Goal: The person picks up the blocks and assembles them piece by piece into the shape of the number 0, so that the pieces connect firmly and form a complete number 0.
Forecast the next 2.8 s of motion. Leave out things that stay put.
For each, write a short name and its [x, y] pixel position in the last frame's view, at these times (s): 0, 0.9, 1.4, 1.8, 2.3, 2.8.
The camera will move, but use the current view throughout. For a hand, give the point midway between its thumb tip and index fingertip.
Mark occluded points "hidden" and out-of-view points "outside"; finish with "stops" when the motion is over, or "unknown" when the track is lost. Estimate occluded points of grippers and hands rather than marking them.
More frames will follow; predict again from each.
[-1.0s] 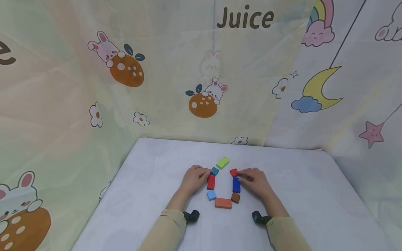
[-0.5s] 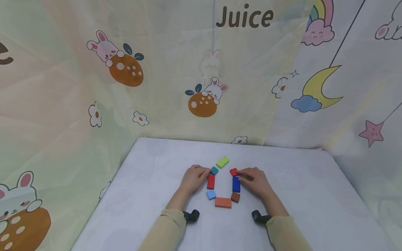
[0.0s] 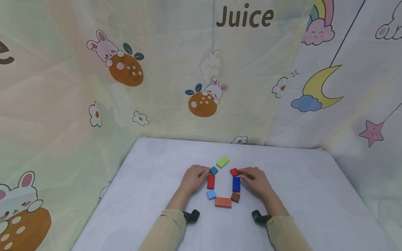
right hand: [240, 174] [227, 165] [228, 167] [229, 169] stops

